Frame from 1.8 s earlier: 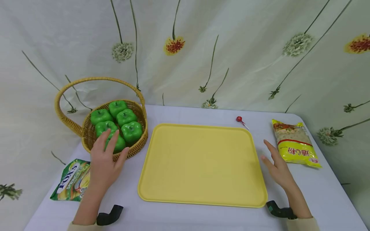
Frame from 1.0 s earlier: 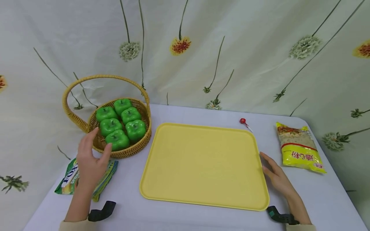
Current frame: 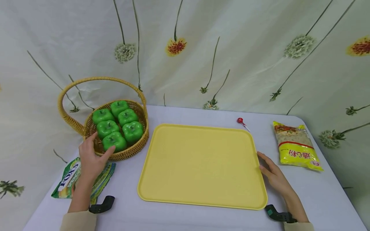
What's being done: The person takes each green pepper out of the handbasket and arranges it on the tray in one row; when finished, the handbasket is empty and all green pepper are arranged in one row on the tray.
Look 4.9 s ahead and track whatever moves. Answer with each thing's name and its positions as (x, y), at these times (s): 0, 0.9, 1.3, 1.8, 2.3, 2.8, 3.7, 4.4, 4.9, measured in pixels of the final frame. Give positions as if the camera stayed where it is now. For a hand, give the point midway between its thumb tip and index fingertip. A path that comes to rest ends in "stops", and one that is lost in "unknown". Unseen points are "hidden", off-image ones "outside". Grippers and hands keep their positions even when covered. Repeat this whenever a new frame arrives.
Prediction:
green bell pepper: (114, 142) (114, 142) (114, 142) (114, 141) (110, 139) (111, 136) (190, 138) (247, 152) (252, 155)
left hand: (99, 139) (105, 142) (104, 142) (103, 141) (101, 138) (100, 133) (183, 137) (239, 150) (244, 154)

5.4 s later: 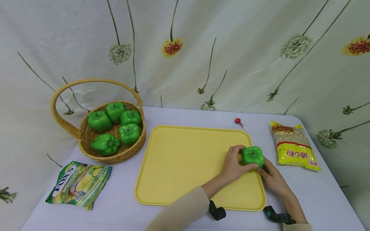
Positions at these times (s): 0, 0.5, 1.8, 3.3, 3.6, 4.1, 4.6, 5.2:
green bell pepper: (106, 144) (106, 144) (106, 144) (106, 144) (106, 144) (107, 143) (106, 143) (96, 135)
left hand: (244, 155) (243, 155) (104, 129) (100, 137) (100, 140) (102, 140) (102, 139) (85, 134)

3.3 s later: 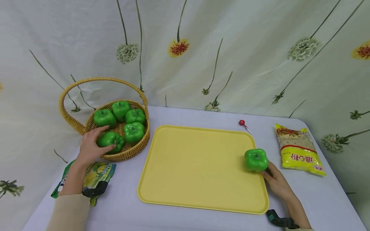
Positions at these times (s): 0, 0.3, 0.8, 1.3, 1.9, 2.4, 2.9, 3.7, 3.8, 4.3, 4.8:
green bell pepper: (111, 142) (112, 142) (112, 141) (112, 141) (101, 132) (112, 129) (148, 133) (217, 146) (220, 149) (225, 155) (227, 156)
left hand: (105, 135) (105, 137) (107, 137) (107, 137) (91, 131) (101, 130) (137, 132) (206, 145) (210, 147) (216, 152) (218, 153)

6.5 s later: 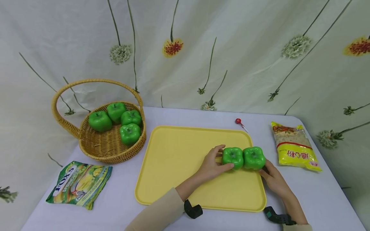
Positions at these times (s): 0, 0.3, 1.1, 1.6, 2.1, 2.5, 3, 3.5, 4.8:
left hand: (222, 154) (222, 155) (148, 127) (111, 123) (114, 125) (117, 128) (120, 131) (120, 131) (117, 126)

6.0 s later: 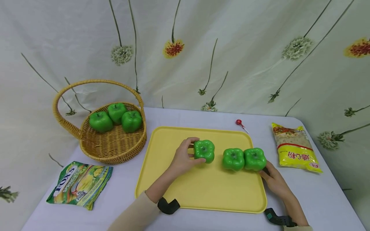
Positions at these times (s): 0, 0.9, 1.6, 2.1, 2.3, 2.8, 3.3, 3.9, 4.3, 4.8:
green bell pepper: (204, 151) (212, 157) stops
left hand: (195, 149) (202, 156) (202, 155) (203, 156) (203, 156) (203, 157) (203, 155) (195, 149) (148, 119) (117, 104)

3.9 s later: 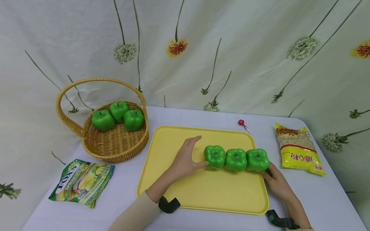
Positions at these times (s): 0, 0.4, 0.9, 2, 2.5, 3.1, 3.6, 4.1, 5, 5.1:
left hand: (197, 149) (151, 118) (119, 103) (123, 112) (124, 114) (125, 115) (125, 116) (122, 115) (116, 117) (121, 118)

